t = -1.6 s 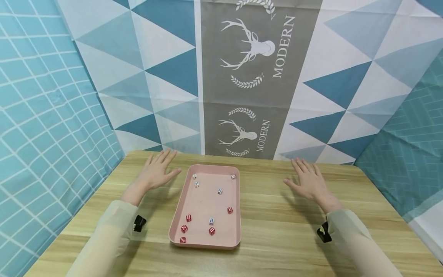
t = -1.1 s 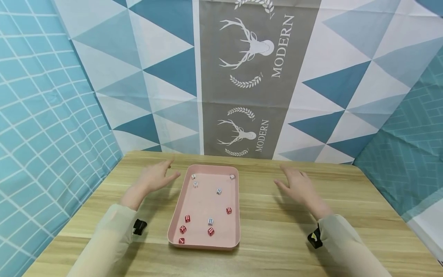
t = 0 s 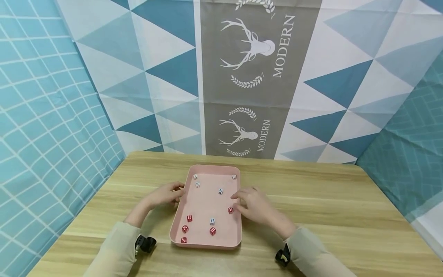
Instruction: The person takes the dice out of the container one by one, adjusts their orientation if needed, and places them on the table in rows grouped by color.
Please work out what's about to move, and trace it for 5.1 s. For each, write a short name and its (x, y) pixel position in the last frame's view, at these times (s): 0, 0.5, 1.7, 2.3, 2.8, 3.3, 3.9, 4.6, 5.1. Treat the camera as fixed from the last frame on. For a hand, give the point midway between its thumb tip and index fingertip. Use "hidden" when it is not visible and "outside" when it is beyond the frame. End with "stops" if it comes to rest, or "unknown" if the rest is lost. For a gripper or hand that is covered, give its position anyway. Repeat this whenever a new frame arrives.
red die: (230, 210) (231, 211) (233, 204) (240, 187) (250, 182) (252, 182) (253, 186) (252, 186) hidden
right hand: (229, 205) (223, 216) (225, 208) (235, 190) (244, 184) (247, 184) (248, 188) (248, 186) (239, 187)

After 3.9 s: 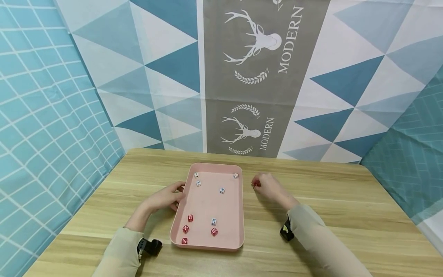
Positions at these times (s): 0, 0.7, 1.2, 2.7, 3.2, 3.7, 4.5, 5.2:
red die: (214, 232) (214, 232) (214, 232) (214, 232) (214, 232) (215, 232) (222, 216) (232, 203)
right hand: (251, 187) (251, 185) (241, 187) (213, 224) (210, 233) (210, 237) (217, 221) (225, 207)

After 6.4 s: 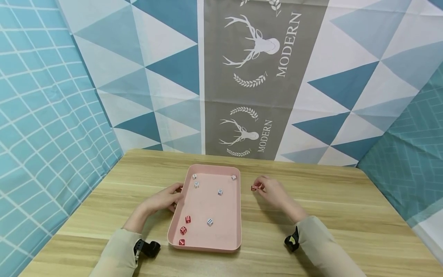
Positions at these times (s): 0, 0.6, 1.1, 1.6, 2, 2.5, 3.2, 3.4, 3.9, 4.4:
right hand: (251, 190) (257, 190) (257, 190) (253, 192) (250, 195) (251, 196) (235, 196) (229, 199) (208, 213) (188, 226)

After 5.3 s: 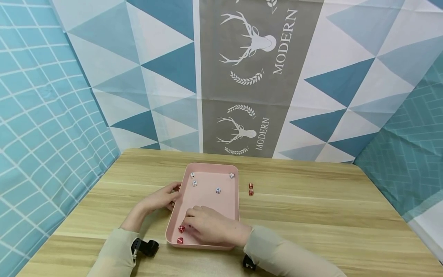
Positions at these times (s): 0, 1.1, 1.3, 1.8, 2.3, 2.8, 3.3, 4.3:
red die: hidden (202, 218) (206, 215) (216, 206) (227, 197) (240, 189) (250, 189) (251, 198)
right hand: (180, 232) (195, 223) (199, 219) (209, 209) (221, 199) (234, 191) (244, 191) (250, 200)

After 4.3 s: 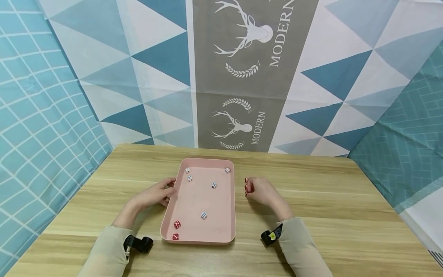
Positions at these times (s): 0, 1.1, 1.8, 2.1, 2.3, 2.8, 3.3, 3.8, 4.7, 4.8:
white die: (204, 215) (204, 215) (205, 216) (208, 216) (211, 211) (223, 196) (235, 186) (246, 181) (256, 180) (256, 180)
right hand: (246, 196) (210, 203) (198, 223) (201, 222) (203, 215) (215, 199) (227, 190) (240, 183) (252, 182) (253, 182)

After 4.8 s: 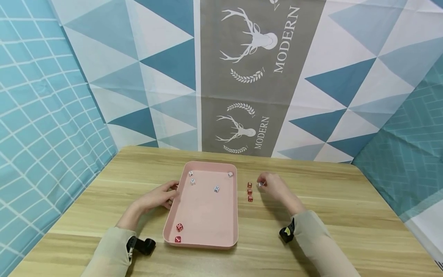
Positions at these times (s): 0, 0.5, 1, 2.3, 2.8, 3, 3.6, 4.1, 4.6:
right hand: (256, 186) (256, 187) (256, 187) (255, 184) (236, 173) (231, 174) (224, 177) (225, 179) (226, 180)

